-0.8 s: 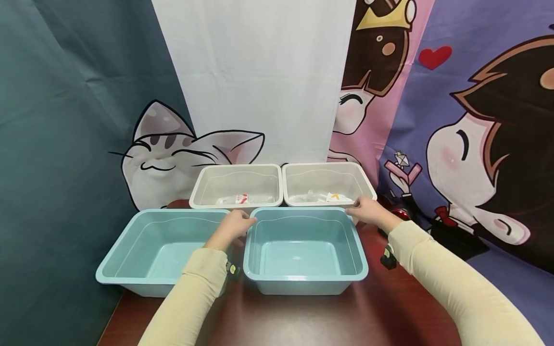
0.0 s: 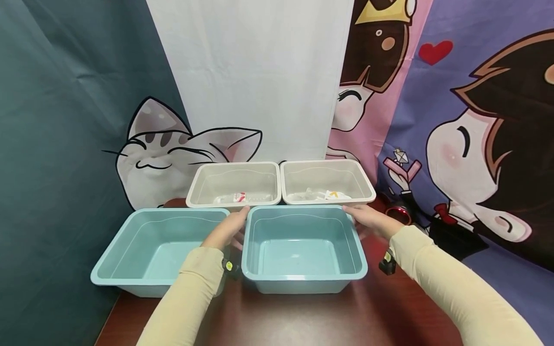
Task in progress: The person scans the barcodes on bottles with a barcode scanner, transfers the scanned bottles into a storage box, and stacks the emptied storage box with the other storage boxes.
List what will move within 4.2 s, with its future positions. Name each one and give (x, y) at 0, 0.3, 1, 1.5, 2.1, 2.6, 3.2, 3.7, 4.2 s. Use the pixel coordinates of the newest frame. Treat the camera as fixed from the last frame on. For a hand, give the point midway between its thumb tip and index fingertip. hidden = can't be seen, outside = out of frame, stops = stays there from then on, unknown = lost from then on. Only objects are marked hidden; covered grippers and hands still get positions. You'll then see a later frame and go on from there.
light blue plastic storage box: (303, 249) (303, 249) (301, 243) (300, 234) (290, 223) (282, 216) (271, 208) (263, 203) (248, 200)
left hand: (248, 215) (246, 212) (238, 202) (233, 191) (222, 179) (211, 169) (200, 158) (193, 152) (182, 147)
right hand: (344, 212) (344, 211) (347, 206) (346, 194) (340, 179) (338, 171) (332, 162) (327, 156) (317, 152)

